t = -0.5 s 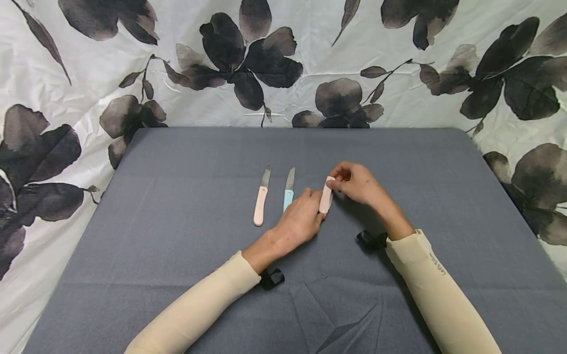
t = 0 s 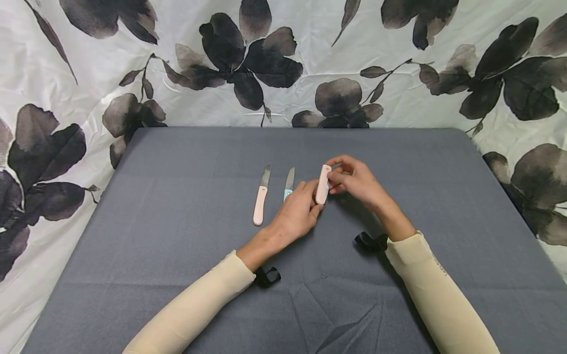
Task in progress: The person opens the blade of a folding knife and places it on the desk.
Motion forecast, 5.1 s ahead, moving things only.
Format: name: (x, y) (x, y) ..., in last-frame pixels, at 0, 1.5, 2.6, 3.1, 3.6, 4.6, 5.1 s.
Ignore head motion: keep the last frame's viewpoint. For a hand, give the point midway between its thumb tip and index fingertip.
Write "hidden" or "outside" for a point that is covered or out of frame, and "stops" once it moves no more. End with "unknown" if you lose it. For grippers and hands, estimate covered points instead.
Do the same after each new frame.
pink folding knife: (322, 185) (316, 187) (312, 183) (312, 186) (308, 183) (311, 191) (316, 190)
left hand: (329, 195) (321, 191) (316, 186) (316, 189) (312, 187) (314, 197) (321, 195)
right hand: (333, 170) (334, 176) (334, 174) (336, 174) (336, 174) (343, 168) (347, 158)

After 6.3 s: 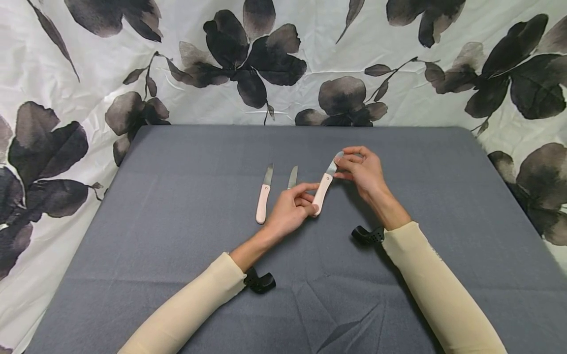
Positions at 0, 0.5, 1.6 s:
left hand: (326, 197) (328, 199) (334, 211)

